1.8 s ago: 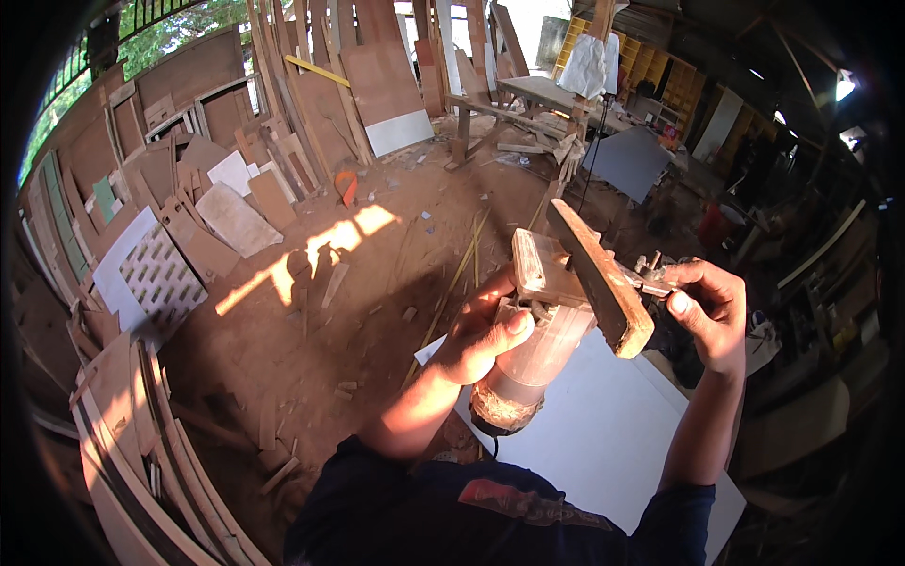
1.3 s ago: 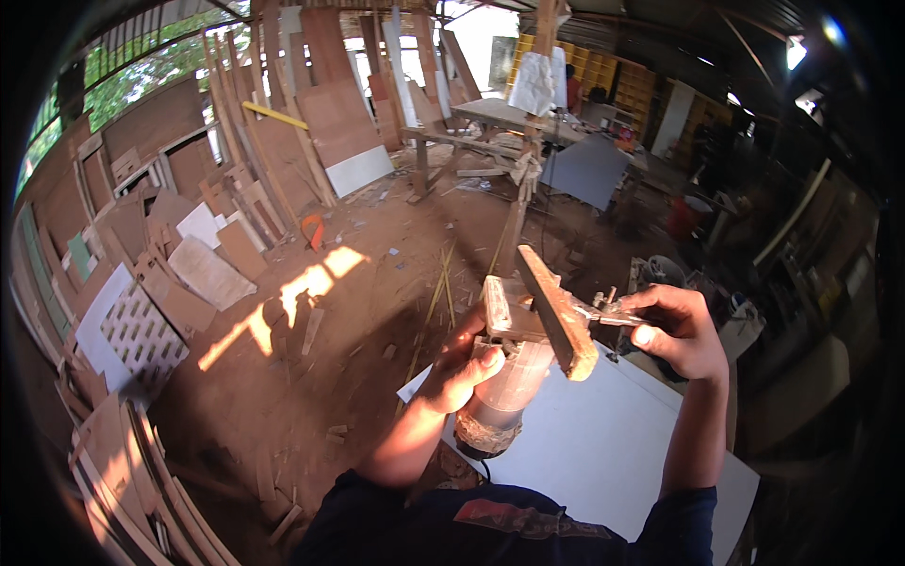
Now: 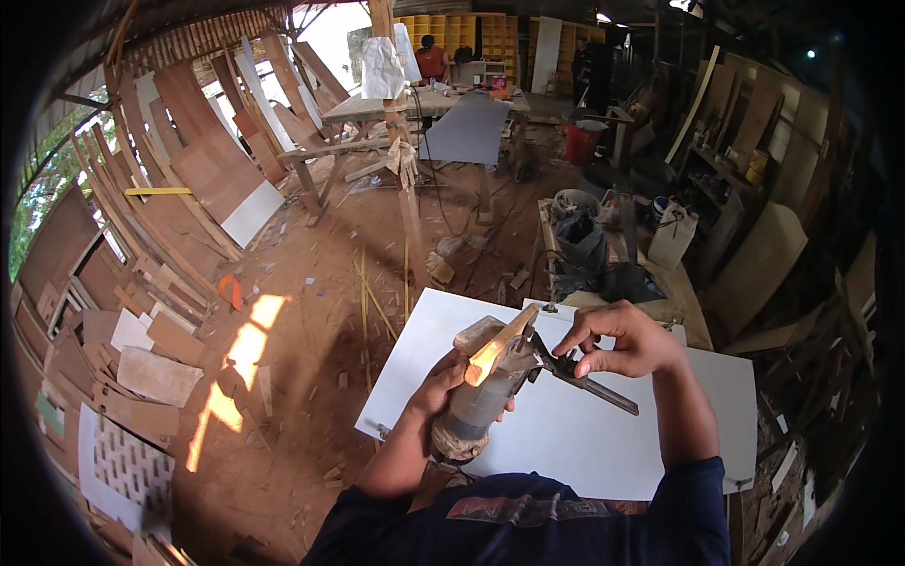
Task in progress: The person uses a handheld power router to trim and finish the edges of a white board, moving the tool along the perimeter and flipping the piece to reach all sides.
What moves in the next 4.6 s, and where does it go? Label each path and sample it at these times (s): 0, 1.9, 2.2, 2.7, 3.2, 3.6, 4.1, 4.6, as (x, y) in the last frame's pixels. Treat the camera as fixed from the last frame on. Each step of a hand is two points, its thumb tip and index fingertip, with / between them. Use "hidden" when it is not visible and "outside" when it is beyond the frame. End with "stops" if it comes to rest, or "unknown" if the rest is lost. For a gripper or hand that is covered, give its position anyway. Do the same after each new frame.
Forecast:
handheld power router with wooden edge guide: (485, 389) (511, 369) (523, 374) (522, 379) (516, 378) (513, 382) (516, 397) (517, 426)
left hand: (457, 361)/(507, 350) (512, 355)/(528, 325) (528, 359)/(536, 324) (523, 361)/(532, 327) (516, 363)/(525, 327) (513, 367)/(523, 327) (522, 408)/(533, 352) (517, 414)/(561, 388)
right hand: (578, 381)/(566, 355) (698, 292)/(651, 309) (702, 290)/(656, 298) (713, 289)/(661, 295) (711, 289)/(660, 293) (710, 294)/(658, 297) (646, 352)/(632, 314) (609, 453)/(614, 421)

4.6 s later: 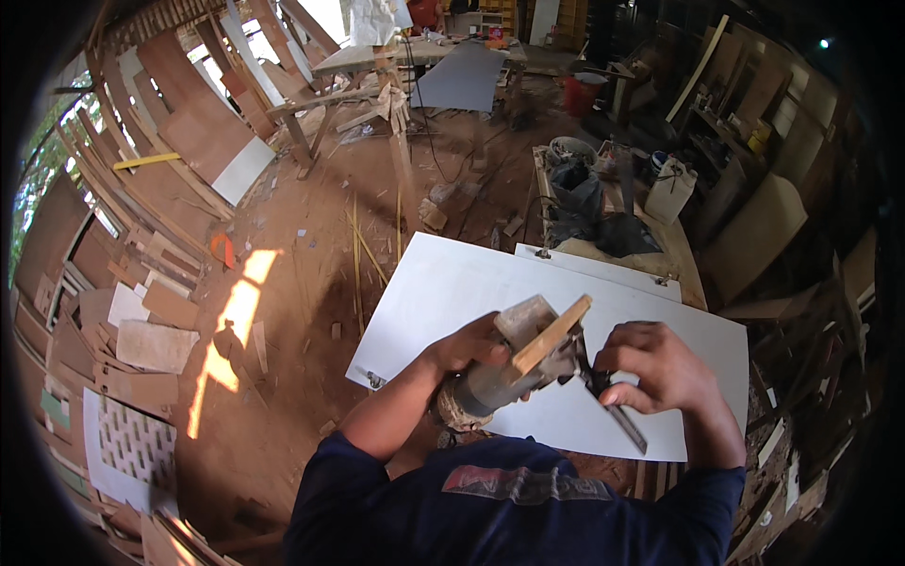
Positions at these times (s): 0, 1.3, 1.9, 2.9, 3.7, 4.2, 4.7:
handheld power router with wooden edge guide: (503, 371) (497, 340) (529, 398) (483, 525) outside (379, 458) (387, 377)
left hand: (502, 357)/(551, 333) (491, 300)/(527, 317) (553, 361)/(569, 371) (460, 561)/(514, 520) (386, 451)/(403, 436) (336, 472)/(384, 439) (387, 421)/(416, 375)
right hand: (599, 406)/(606, 370) (584, 373)/(586, 363) (541, 391)/(537, 364) (485, 511)/(519, 500) (511, 544)/outside (357, 468)/(388, 463) (344, 529)/(349, 509)

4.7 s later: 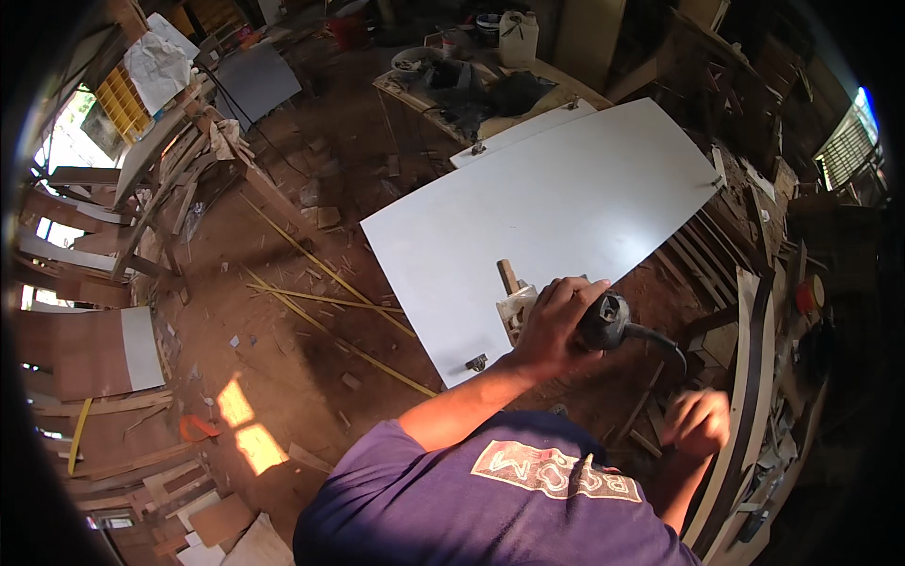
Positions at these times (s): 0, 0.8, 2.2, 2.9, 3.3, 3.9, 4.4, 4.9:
handheld power router with wooden edge guide: (570, 318) (612, 364) (651, 396) (641, 428) (675, 418) (682, 428) (653, 466) (669, 440)
large white board with metal hinges: (549, 224) (549, 224) (549, 224) (542, 215) (547, 217) (546, 216) (548, 212) (590, 162)
left hand: (603, 347)/(606, 282) (627, 409)/(647, 330) (457, 327)/(469, 312) (518, 362)/(511, 347) (597, 362)/(582, 343) (578, 355)/(565, 340) (632, 336)/(613, 316) (658, 247)/(625, 241)
right hand: (701, 418)/(680, 411) (563, 384)/(587, 342) (616, 400)/(640, 383) (613, 423)/(636, 411) (648, 416)/(670, 402) (650, 428)/(677, 414) (627, 459)/(654, 447) (638, 432)/(669, 421)

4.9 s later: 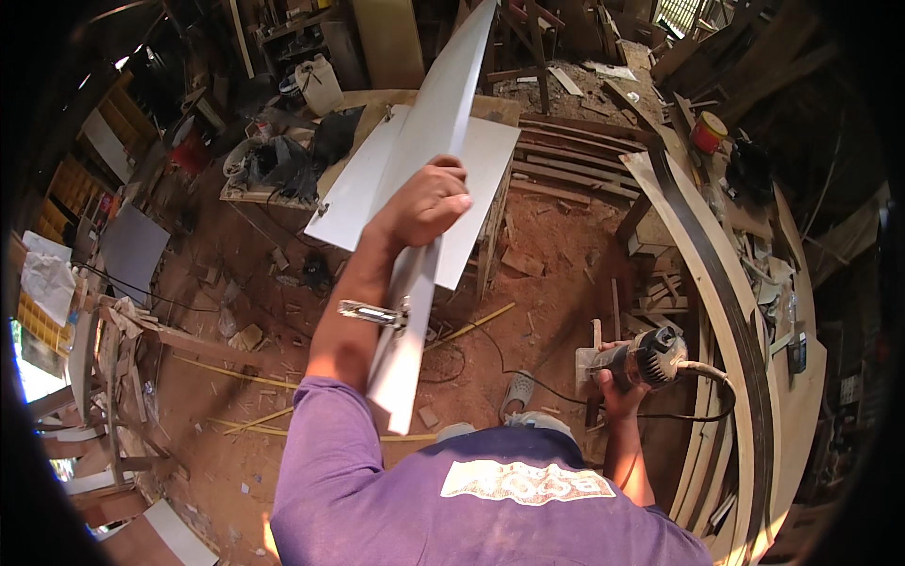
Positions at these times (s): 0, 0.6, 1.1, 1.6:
handheld power router with wooden edge guide: (636, 361) (575, 360) (422, 465) (222, 481)
large white board with metal hinges: (421, 156) (323, 199) (335, 203) (340, 205)
left hand: (469, 200)/(441, 216) (257, 144)/(272, 167) (254, 133)/(276, 159) (256, 131)/(270, 156)
right hand: (598, 373)/(625, 344) (539, 362)/(571, 335) (385, 439)/(438, 429) (204, 440)/(248, 463)

